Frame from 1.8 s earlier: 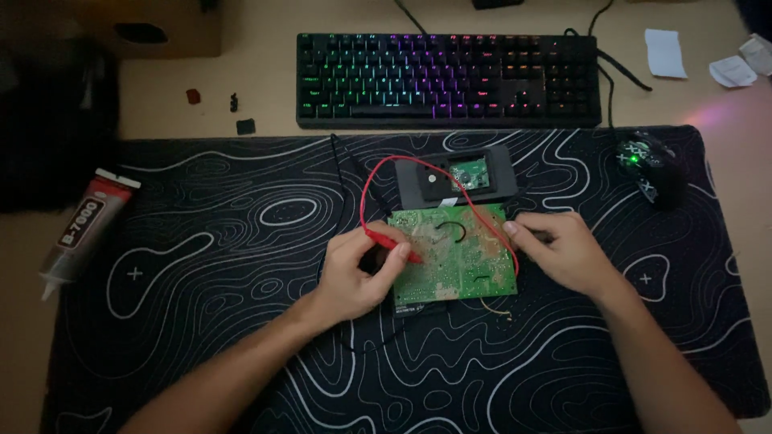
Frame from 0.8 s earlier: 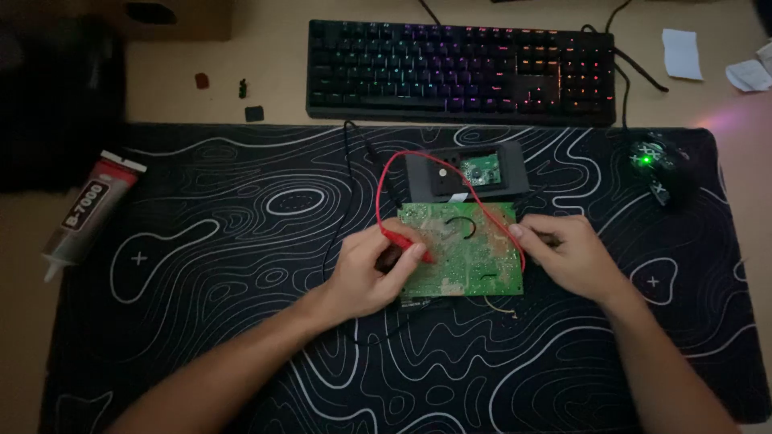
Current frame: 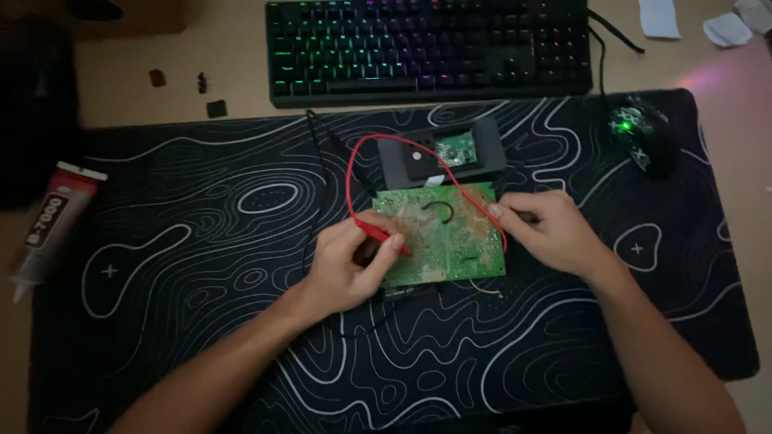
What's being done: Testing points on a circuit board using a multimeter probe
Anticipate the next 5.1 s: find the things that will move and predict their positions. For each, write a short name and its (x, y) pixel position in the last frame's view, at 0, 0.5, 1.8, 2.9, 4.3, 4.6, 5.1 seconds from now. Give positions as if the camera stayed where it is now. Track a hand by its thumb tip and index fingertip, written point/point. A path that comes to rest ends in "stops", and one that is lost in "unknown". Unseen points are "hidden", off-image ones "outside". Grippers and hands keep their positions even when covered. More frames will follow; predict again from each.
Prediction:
red multimeter probe: (382, 237) (377, 239) (371, 250) (379, 250) (520, 243) (528, 202) (526, 194)
left hand: (402, 239)/(401, 238) (396, 238)/(399, 241) (393, 248)/(385, 262) (400, 245)/(388, 263) (452, 299)/(404, 286) (368, 259)/(353, 267) (382, 251)/(360, 259)
right hand: (496, 210)/(509, 234) (494, 211)/(509, 235) (490, 211)/(509, 231) (494, 214)/(508, 232) (534, 245)/(532, 238) (528, 200)/(525, 197) (514, 193)/(507, 195)

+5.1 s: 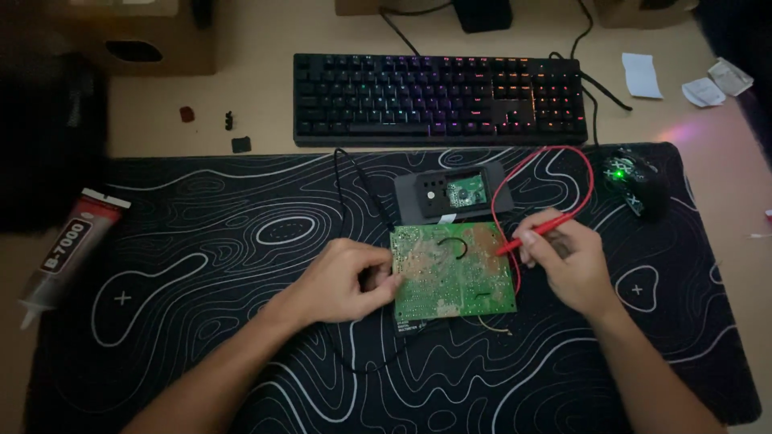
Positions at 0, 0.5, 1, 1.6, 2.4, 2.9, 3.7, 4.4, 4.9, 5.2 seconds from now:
red multimeter probe: (534, 233) (533, 232) (530, 228) (533, 224) (533, 212) (574, 216) (562, 217) (580, 232) (540, 256) (537, 255)
right hand: (523, 231)/(516, 233) (523, 230)/(512, 240) (522, 226)/(509, 233) (526, 222)/(515, 228) (516, 219)/(507, 212) (552, 211)/(542, 212) (545, 209)/(534, 211) (566, 221)/(568, 212) (517, 259)/(514, 246) (516, 257)/(511, 242)

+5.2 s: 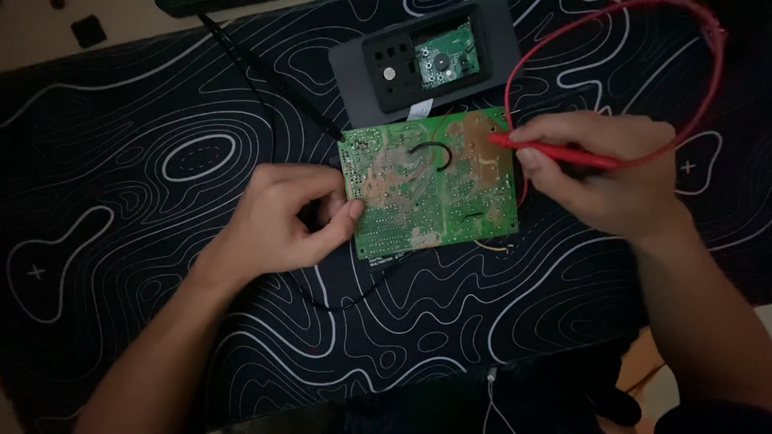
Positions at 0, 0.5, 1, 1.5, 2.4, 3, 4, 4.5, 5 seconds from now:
red multimeter probe: (552, 152) (559, 147) (551, 146) (553, 144) (561, 145) (550, 146) (535, 146) (537, 142) (545, 148)
right hand: (522, 158)/(515, 135) (526, 150)/(517, 133) (520, 145)/(508, 129) (523, 141)/(508, 130) (527, 138)/(514, 131) (520, 141)/(510, 135) (506, 145)/(495, 131) (510, 142)/(500, 131) (515, 145)/(505, 138)

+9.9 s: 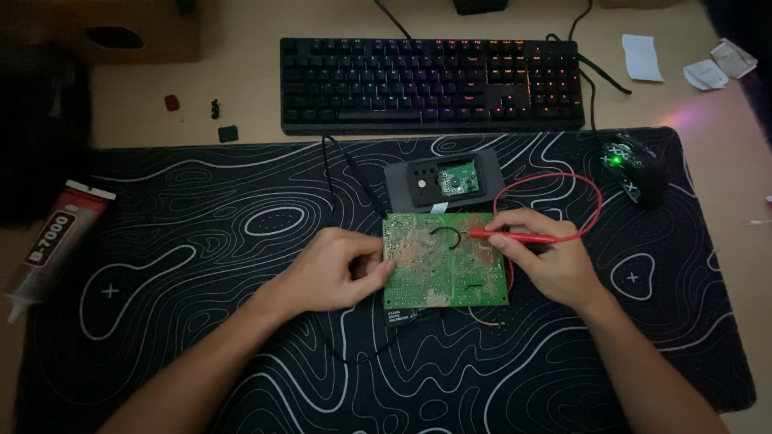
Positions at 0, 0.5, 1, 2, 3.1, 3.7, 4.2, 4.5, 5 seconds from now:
red multimeter probe: (513, 236) (533, 238) (520, 236) (542, 300) (511, 287) (521, 272) (572, 239) (542, 248) (551, 264)
left hand: (390, 266)/(367, 279) (391, 274)/(370, 280) (394, 266)/(365, 280) (390, 272)/(368, 280) (387, 269)/(365, 273) (392, 263)/(367, 274) (390, 264)/(363, 277) (390, 264)/(376, 284) (389, 278)/(377, 299)
right hand: (491, 240)/(486, 227) (502, 240)/(502, 230) (521, 238)/(504, 231) (529, 313)/(521, 293) (504, 290)/(493, 279) (508, 275)/(499, 267) (570, 216)/(554, 236) (532, 234)/(522, 242) (542, 252)/(531, 266)

